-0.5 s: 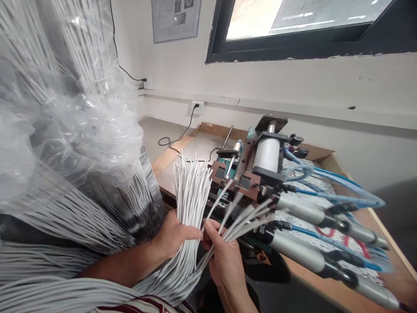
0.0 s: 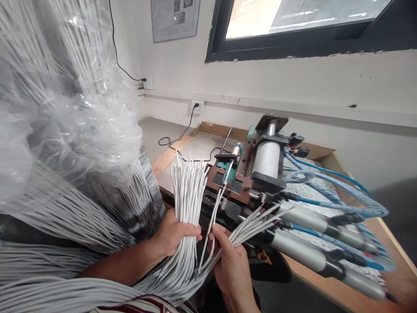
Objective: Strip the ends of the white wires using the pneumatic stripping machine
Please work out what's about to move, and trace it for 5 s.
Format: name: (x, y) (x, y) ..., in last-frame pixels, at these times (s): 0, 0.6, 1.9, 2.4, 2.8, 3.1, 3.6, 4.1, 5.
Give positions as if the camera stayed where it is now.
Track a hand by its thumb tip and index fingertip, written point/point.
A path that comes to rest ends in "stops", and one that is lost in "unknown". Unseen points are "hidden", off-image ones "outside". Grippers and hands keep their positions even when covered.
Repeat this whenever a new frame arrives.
large bundle of white wires: (188, 217) (187, 212) (190, 214) (186, 212) (190, 215) (187, 208) (193, 211) (188, 209) (190, 212)
small bunch of stripped white wires: (245, 230) (243, 226) (230, 218) (249, 237) (241, 232) (247, 223) (235, 216) (248, 222) (239, 218)
left hand: (200, 231)/(199, 227) (199, 223)/(198, 214) (205, 231)/(209, 223) (198, 224)/(197, 216) (205, 231)/(206, 225) (200, 219)/(197, 213) (205, 226)/(209, 218) (203, 220)/(200, 211) (203, 226)/(202, 215)
right hand: (214, 223)/(212, 229) (215, 216)/(212, 223) (203, 218)/(202, 219) (212, 232)/(210, 243) (208, 224)/(206, 226) (217, 214)/(218, 221) (207, 212)/(205, 217) (217, 214)/(217, 219) (209, 216)/(207, 217)

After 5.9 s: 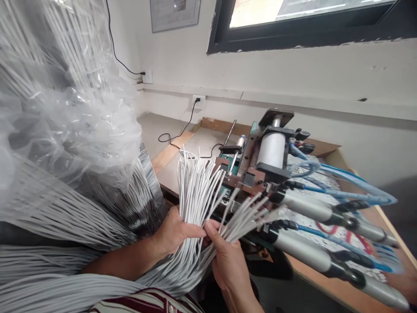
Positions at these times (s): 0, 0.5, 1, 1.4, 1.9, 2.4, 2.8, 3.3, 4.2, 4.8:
small bunch of stripped white wires: (241, 224) (252, 241) (251, 240) (250, 225) (250, 235) (243, 222) (249, 234) (241, 221) (249, 231) (245, 227)
left hand: (209, 235)/(213, 226) (203, 228)/(199, 227) (204, 229)/(202, 225) (202, 223)/(201, 216) (203, 230)/(200, 223) (205, 232)/(204, 221) (203, 228)/(200, 223) (208, 237)/(207, 225) (203, 227)/(201, 222) (206, 236)/(208, 223)
right hand: (210, 223)/(208, 225) (216, 232)/(214, 234) (215, 227)/(213, 230) (217, 216)/(216, 217) (217, 225)/(214, 231) (214, 220)/(208, 219) (217, 224)/(213, 225) (211, 220)/(211, 221) (217, 221)/(214, 221) (214, 221)/(215, 228)

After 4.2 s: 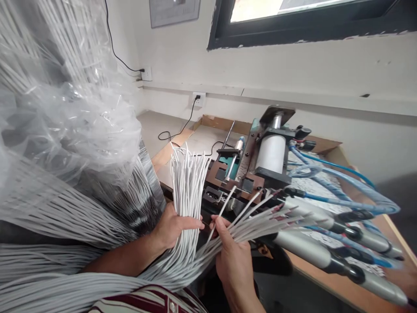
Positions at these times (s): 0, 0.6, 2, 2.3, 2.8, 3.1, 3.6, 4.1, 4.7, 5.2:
large bundle of white wires: (188, 211) (192, 215) (188, 216) (188, 217) (192, 220) (191, 219) (192, 218) stops
small bunch of stripped white wires: hidden hidden hidden hidden hidden (221, 211) (223, 210) (243, 217) (245, 231) (243, 228)
left hand: (203, 225)/(201, 219) (206, 233)/(209, 220) (202, 228)/(201, 224) (202, 232)/(200, 224) (207, 241)/(207, 224) (209, 236)/(208, 223) (209, 233)/(207, 222) (207, 226)/(205, 218) (204, 225)/(202, 221) (207, 229)/(205, 220)
right hand: (217, 218)/(215, 219) (215, 218)/(215, 225) (217, 228)/(217, 231) (215, 224)/(214, 227) (208, 230)/(203, 228) (218, 218)/(210, 216) (209, 218)/(203, 223) (217, 215)/(209, 217) (217, 230)/(210, 232) (213, 220)/(209, 220)

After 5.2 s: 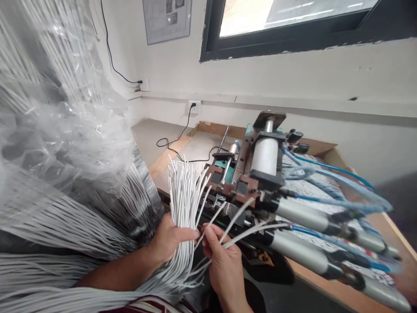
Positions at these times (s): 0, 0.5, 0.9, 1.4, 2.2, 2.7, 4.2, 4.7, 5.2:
large bundle of white wires: (185, 222) (185, 208) (189, 212) (187, 213) (181, 215) (177, 215) (169, 233) (181, 242) (181, 243)
small bunch of stripped white wires: (236, 233) (245, 226) (240, 228) (240, 227) (245, 250) (241, 247) (202, 288) (201, 270) (198, 267)
left hand: (200, 235)/(199, 226) (199, 218)/(196, 211) (204, 226)/(201, 216) (201, 224)/(199, 217) (197, 224)/(193, 219) (193, 223)/(187, 220) (184, 246)/(182, 238) (197, 261)/(194, 254) (196, 260)/(192, 251)
right hand: (207, 226)/(204, 225) (214, 212)/(213, 213) (206, 216)/(206, 220) (211, 216)/(212, 222) (208, 240)/(207, 251) (209, 240)/(205, 238) (176, 302)/(171, 309) (193, 278)/(178, 299) (192, 270)/(176, 301)

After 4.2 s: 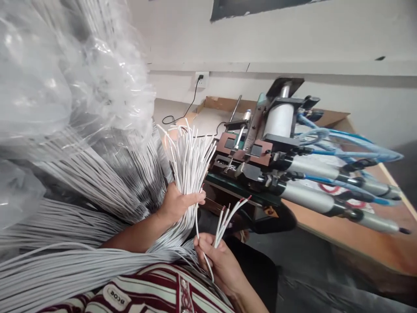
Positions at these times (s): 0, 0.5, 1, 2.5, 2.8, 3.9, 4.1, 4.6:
large bundle of white wires: (190, 187) (201, 195) (200, 196) (187, 163) (189, 158) (197, 156) (196, 154) (199, 158)
small bunch of stripped white wires: (222, 228) (220, 216) (217, 214) (253, 185) (255, 177) (251, 198) (258, 202) (261, 187)
left hand: (206, 195)/(203, 191) (218, 207)/(213, 204) (216, 207)/(211, 202) (203, 164)/(200, 164) (206, 161)/(201, 159) (213, 159)/(211, 156) (212, 157)/(208, 154) (215, 160)/(211, 159)
right hand: (200, 238)/(195, 245) (214, 221)/(199, 238) (212, 216)/(199, 239) (224, 180)/(222, 182) (228, 168)/(225, 171) (217, 192)/(212, 196) (220, 195)/(215, 199) (231, 175)/(224, 179)

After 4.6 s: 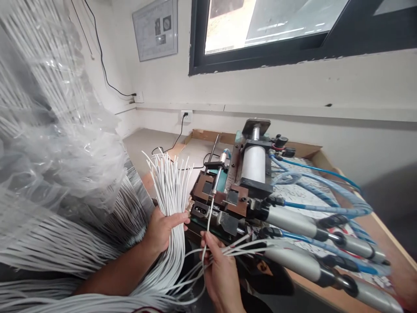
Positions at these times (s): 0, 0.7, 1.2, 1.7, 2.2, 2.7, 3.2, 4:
large bundle of white wires: (173, 210) (176, 221) (177, 230) (176, 229) (175, 229) (178, 227) (180, 230) (177, 233)
small bunch of stripped white wires: (238, 249) (205, 258) hidden hidden hidden hidden hidden hidden
small bunch of stripped white wires: hidden hidden (209, 224) (208, 221) (233, 238) (236, 238) (228, 231) (229, 234)
left hand: (188, 214)/(186, 212) (192, 230)/(187, 222) (194, 240)/(191, 235) (193, 236)/(188, 233) (193, 236)/(189, 233) (193, 235)/(189, 225) (197, 241)/(195, 234) (196, 242)/(191, 239)
right hand: (206, 232)/(203, 233) (191, 270)/(200, 281) (202, 234)/(197, 235) (205, 232)/(202, 237) (206, 234)/(203, 235) (208, 231)/(205, 235) (200, 228)/(195, 231) (201, 232)/(197, 233)

